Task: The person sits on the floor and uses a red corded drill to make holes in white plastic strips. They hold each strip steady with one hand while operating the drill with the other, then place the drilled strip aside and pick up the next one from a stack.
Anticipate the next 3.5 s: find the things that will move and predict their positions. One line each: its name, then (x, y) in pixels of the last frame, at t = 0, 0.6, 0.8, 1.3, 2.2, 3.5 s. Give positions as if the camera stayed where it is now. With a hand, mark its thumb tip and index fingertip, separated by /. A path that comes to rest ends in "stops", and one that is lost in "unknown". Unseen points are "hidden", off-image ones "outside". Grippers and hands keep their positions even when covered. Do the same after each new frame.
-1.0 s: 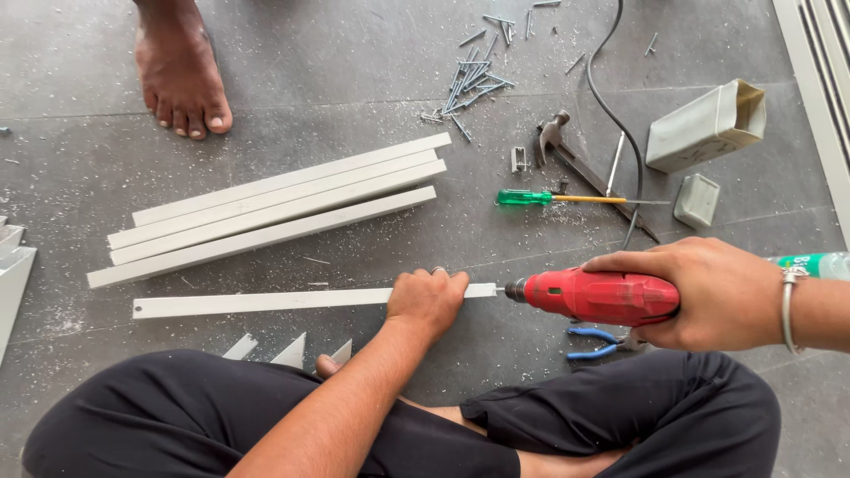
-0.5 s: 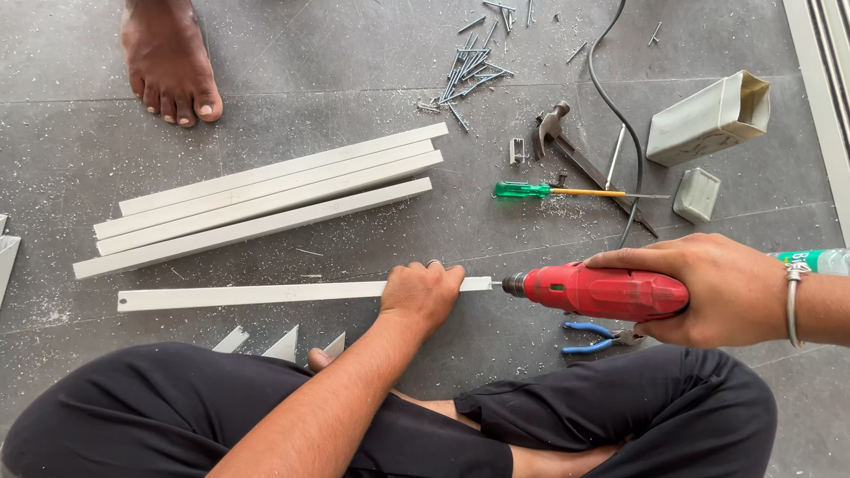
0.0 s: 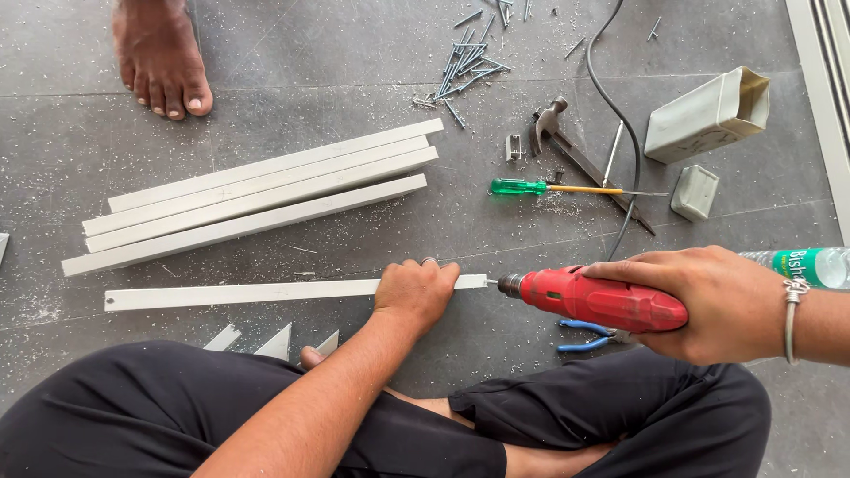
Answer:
red corded drill: (598, 297) (597, 298) (593, 295) (582, 288) (573, 282) (578, 220)
white plastic strip: (296, 291) (294, 293) (295, 291) (298, 288) (306, 272) (239, 280)
left hand: (441, 281)/(441, 280) (442, 283)/(440, 279) (440, 281)/(440, 279) (440, 277)/(443, 274) (444, 269)/(449, 264) (363, 227)/(351, 207)
right hand: (632, 341)/(581, 267) (633, 341)/(575, 270) (640, 335)/(570, 267) (623, 328)/(558, 259) (635, 319)/(551, 256) (575, 253)/(590, 201)

